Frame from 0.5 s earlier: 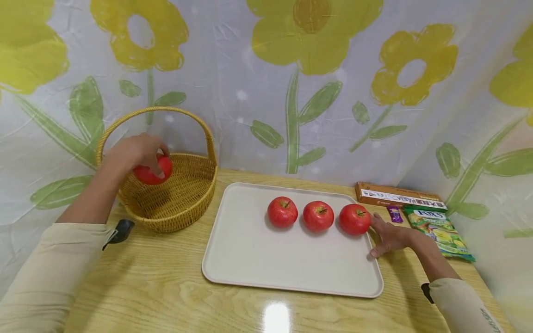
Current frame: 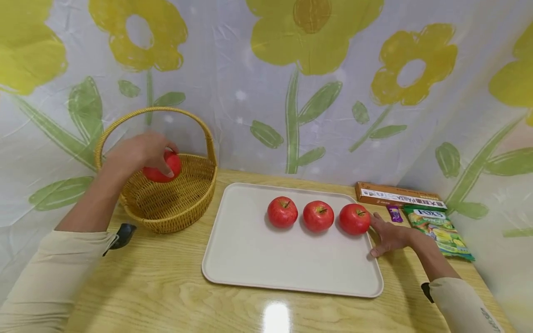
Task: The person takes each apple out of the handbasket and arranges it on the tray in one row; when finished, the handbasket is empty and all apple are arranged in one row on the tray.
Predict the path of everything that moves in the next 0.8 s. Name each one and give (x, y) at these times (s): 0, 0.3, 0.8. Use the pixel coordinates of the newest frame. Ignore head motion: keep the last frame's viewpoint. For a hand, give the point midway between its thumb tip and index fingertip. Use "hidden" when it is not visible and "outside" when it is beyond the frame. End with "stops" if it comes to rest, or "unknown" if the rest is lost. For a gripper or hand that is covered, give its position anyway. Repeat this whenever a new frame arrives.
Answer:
red apple: (163, 166) (175, 167) (216, 176)
left hand: (169, 166) (183, 170) (219, 178)

